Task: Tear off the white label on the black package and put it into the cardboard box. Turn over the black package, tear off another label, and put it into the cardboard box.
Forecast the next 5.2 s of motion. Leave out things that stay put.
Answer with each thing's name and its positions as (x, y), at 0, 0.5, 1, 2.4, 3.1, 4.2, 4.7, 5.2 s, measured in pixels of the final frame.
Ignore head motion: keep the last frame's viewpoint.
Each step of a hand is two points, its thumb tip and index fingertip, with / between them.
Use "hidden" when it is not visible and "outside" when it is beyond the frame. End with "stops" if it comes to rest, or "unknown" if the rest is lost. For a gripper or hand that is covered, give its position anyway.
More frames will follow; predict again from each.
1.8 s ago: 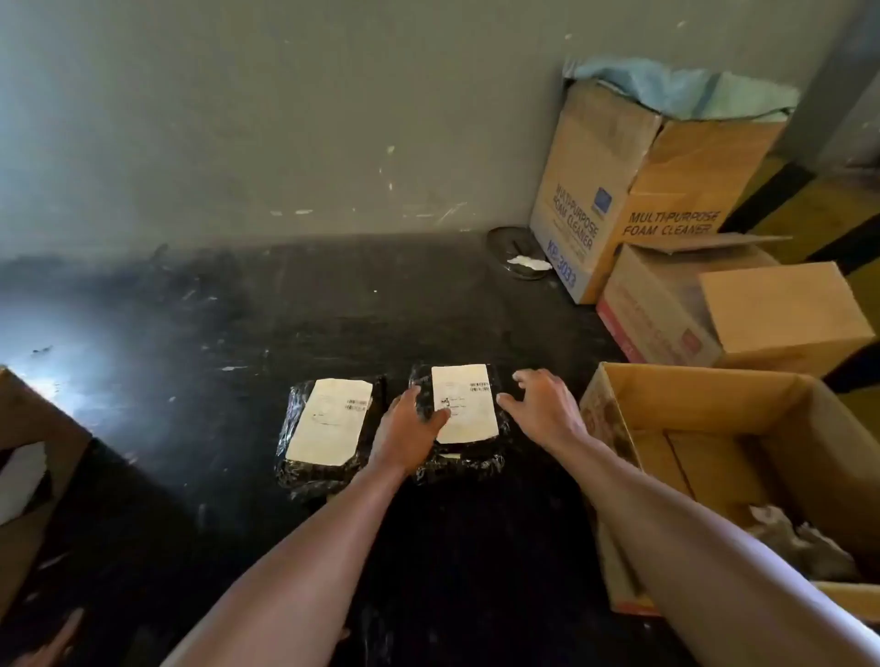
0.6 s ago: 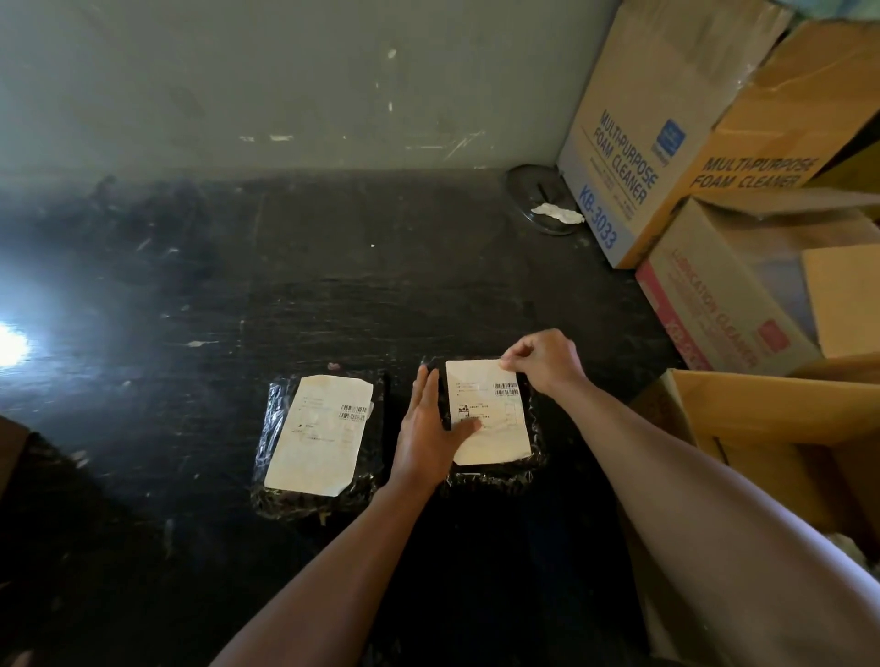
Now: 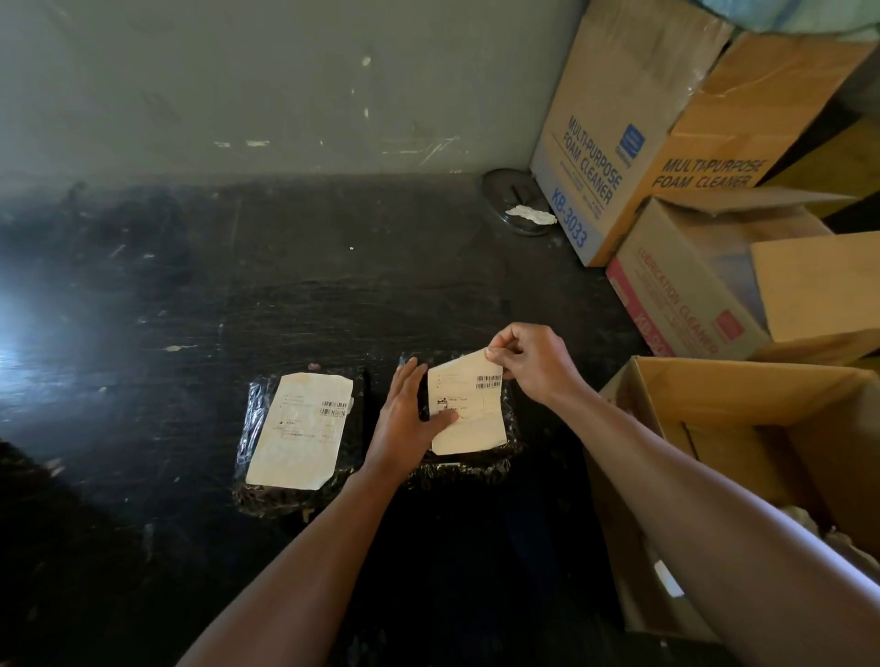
white shipping label: (467, 404) (472, 407) (483, 369) (738, 534) (728, 545) (726, 521) stops
black plastic-wrapped package: (461, 411) (461, 411) (461, 411) (461, 411) (461, 411) (456, 395) (462, 443) (473, 577)
left hand: (454, 412)/(421, 360) (448, 417)/(434, 372) (461, 427)/(436, 375) (762, 525)/(704, 433) (724, 498)/(673, 423) (446, 409)/(403, 372) (453, 465)/(400, 417) (466, 621)/(404, 554)
right hand: (490, 352)/(493, 353) (490, 360)/(495, 355) (508, 330)/(515, 324) (783, 517)/(791, 525) (787, 514)/(810, 480) (467, 416)/(512, 375) (474, 475)/(516, 415) (487, 633)/(531, 540)

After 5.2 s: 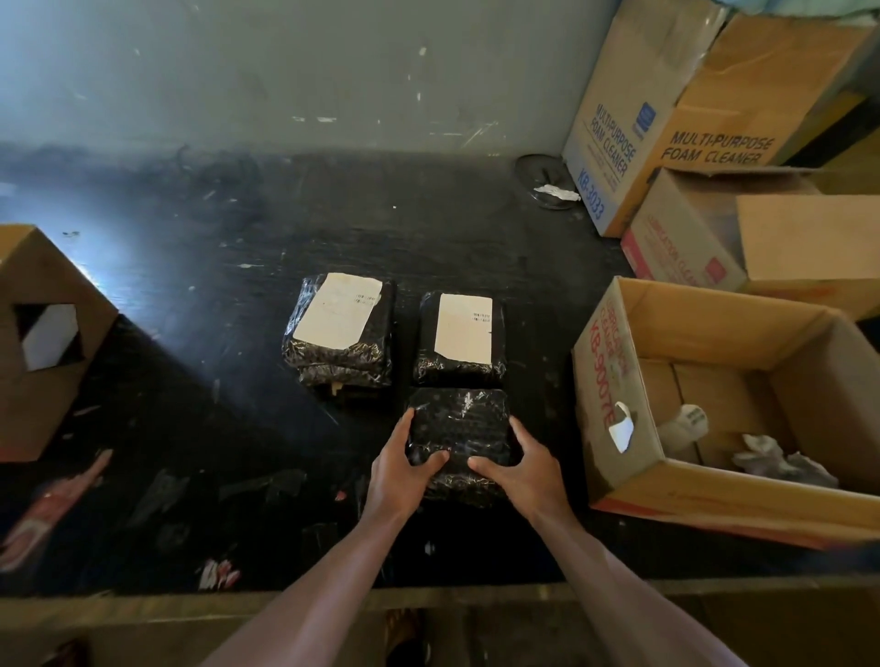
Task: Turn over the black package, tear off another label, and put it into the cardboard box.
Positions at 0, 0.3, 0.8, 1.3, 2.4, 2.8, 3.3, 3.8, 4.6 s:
white shipping label: (465, 327) (465, 327) (465, 327) (465, 327) (466, 331) (466, 329) (467, 329) (487, 297) (695, 317)
left hand: (449, 453)/(407, 407) (451, 447)/(410, 406) (447, 407)/(410, 370) (455, 333)/(422, 310) (452, 340)/(431, 305) (451, 341)/(437, 306) (455, 350)/(445, 314) (454, 354)/(441, 319) (564, 327)/(546, 295)
right hand: (464, 458)/(512, 414) (466, 455)/(510, 412) (477, 414)/(514, 383) (482, 325)/(507, 305) (483, 291)/(482, 292) (486, 287)/(485, 288) (490, 288)/(488, 289) (516, 250)/(516, 247) (752, 272)/(751, 273)

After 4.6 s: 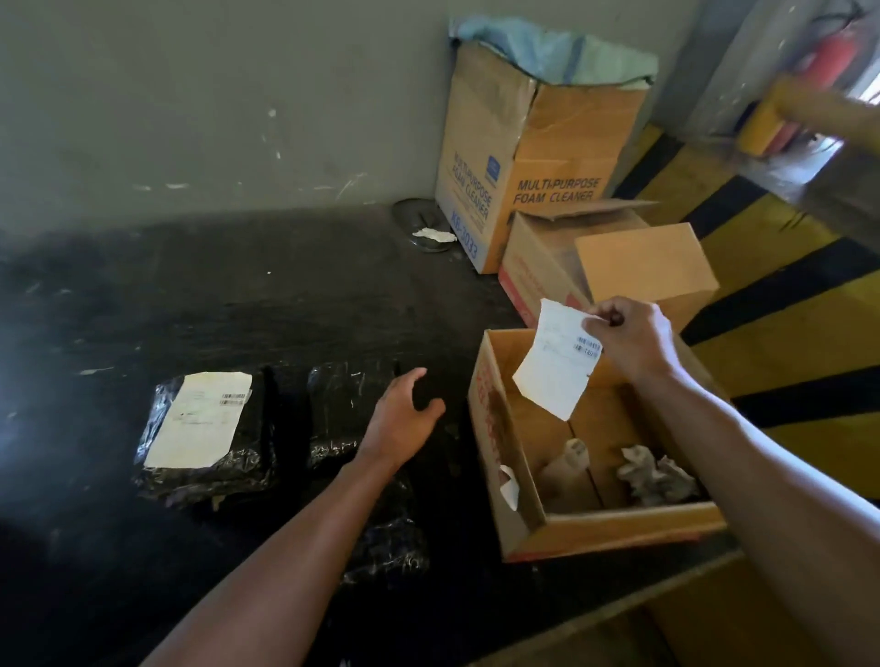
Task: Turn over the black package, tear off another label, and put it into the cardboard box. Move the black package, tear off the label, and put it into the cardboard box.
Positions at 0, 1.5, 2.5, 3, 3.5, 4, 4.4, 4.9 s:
white shipping label: (558, 359) (543, 415) stops
black plastic-wrapped package: (351, 408) (351, 408) (351, 408) (356, 403) (356, 427) (362, 512) (365, 514) (353, 532)
left hand: (442, 397)/(422, 364) (543, 438)/(508, 383) (341, 413)/(301, 397) (345, 415)/(308, 392) (339, 440)/(297, 408) (342, 538)/(292, 500) (336, 540)/(291, 500) (197, 521)/(143, 488)
right hand: (589, 322)/(589, 323) (573, 431)/(593, 424) (385, 410)/(414, 381) (365, 407)/(399, 378) (366, 433)/(412, 391) (372, 528)/(417, 469) (380, 522)/(422, 467) (300, 489)/(338, 437)

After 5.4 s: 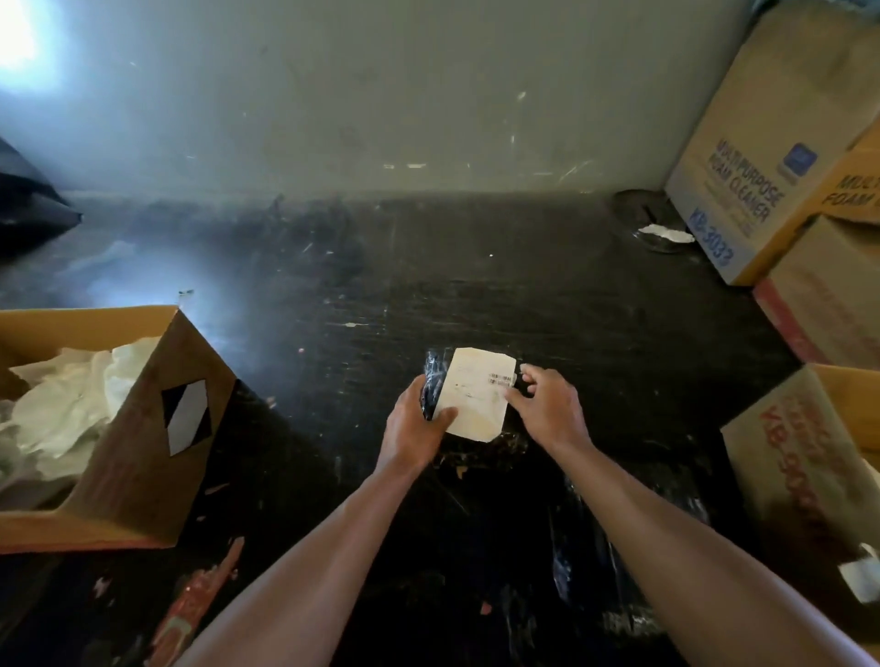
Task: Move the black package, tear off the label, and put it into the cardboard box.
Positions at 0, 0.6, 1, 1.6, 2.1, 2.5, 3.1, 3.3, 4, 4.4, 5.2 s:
white shipping label: (476, 393) (474, 394) (472, 390) (468, 387) (470, 385) (476, 386) (499, 343) (505, 350) (652, 399) outside outside
left hand: (454, 409)/(421, 372) (462, 402)/(431, 354) (460, 401)/(431, 353) (464, 409)/(453, 361) (463, 418)/(455, 362) (465, 417)/(455, 364) (464, 425)/(456, 378) (464, 423)/(457, 375) (559, 402)/(540, 348) (870, 493)/(815, 414) outside
right hand: (507, 388)/(525, 362) (500, 356)/(495, 359) (496, 349)/(494, 351) (496, 352)/(495, 348) (499, 350)/(498, 346) (507, 353)/(507, 346) (543, 310)/(541, 306) (547, 318)/(545, 313) (679, 355)/(680, 352) outside outside

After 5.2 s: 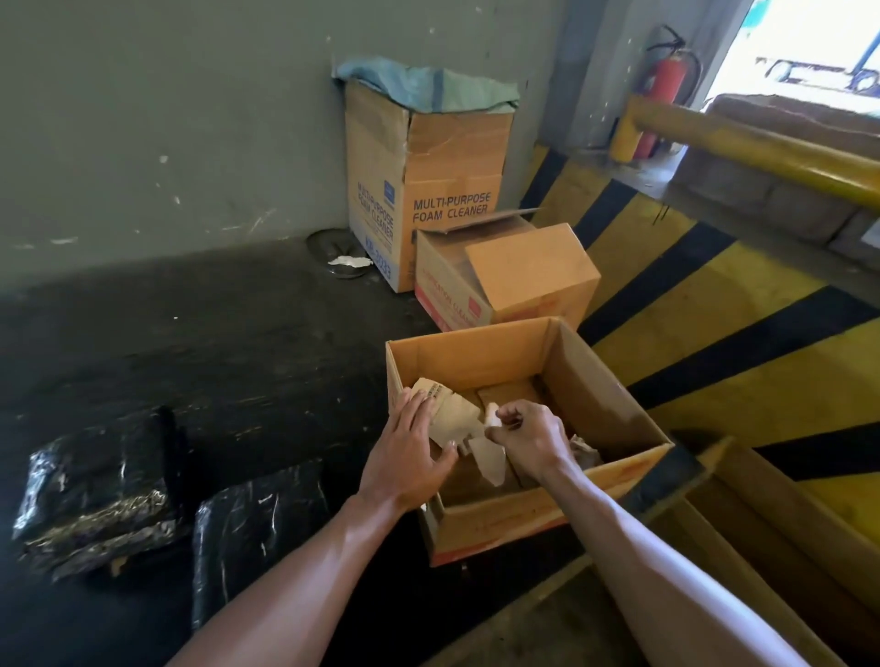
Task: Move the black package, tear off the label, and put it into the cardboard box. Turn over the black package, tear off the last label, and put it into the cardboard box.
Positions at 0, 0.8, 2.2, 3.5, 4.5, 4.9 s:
white shipping label: (488, 448) (441, 416) hidden (510, 462) stops
white shipping label: hidden hidden (87, 483) (87, 483) (127, 486) (103, 488)
black plastic-wrapped package: (99, 481) (99, 481) (79, 552) (90, 661) stops
left hand: (458, 436)/(429, 387) (307, 416)/(272, 380) (31, 585)/outside outside (100, 490)/(62, 463) (101, 491)/(63, 464)
right hand: (485, 430)/(496, 417) (398, 399)/(413, 387) (69, 570)/(164, 502) (53, 606)/(136, 527) (144, 444)/(155, 432) (125, 441)/(120, 441)

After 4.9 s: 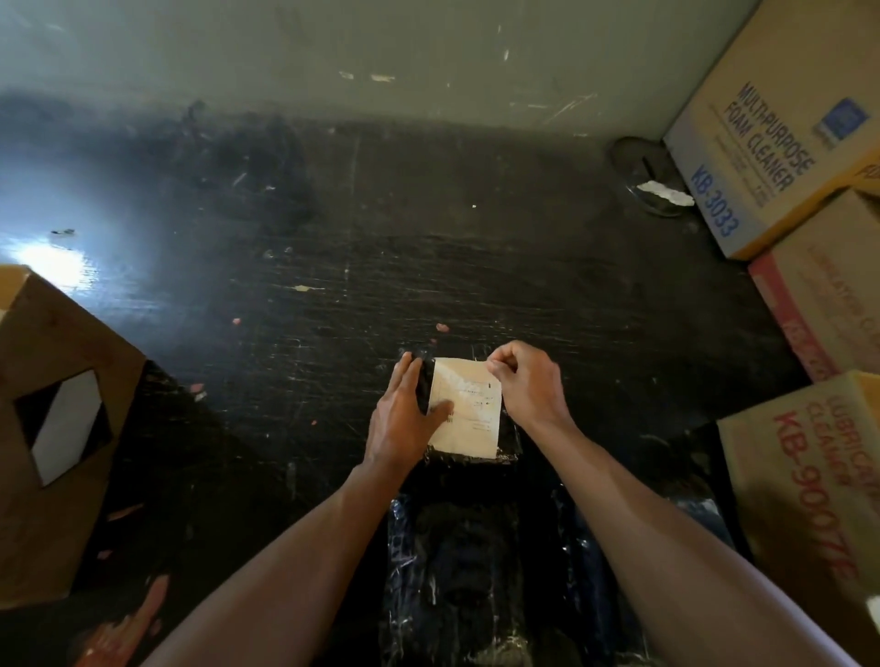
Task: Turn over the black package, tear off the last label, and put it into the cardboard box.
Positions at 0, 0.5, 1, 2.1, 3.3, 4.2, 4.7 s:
white shipping label: (466, 407) (468, 409) (473, 409) (632, 403) outside outside outside
left hand: (451, 402)/(413, 354) (451, 421)/(436, 366) (452, 426)/(446, 371) (498, 421)/(474, 353) outside outside outside
right hand: (491, 363)/(487, 362) (493, 375)/(500, 361) (503, 373)/(498, 367) (684, 379)/(691, 354) outside outside outside

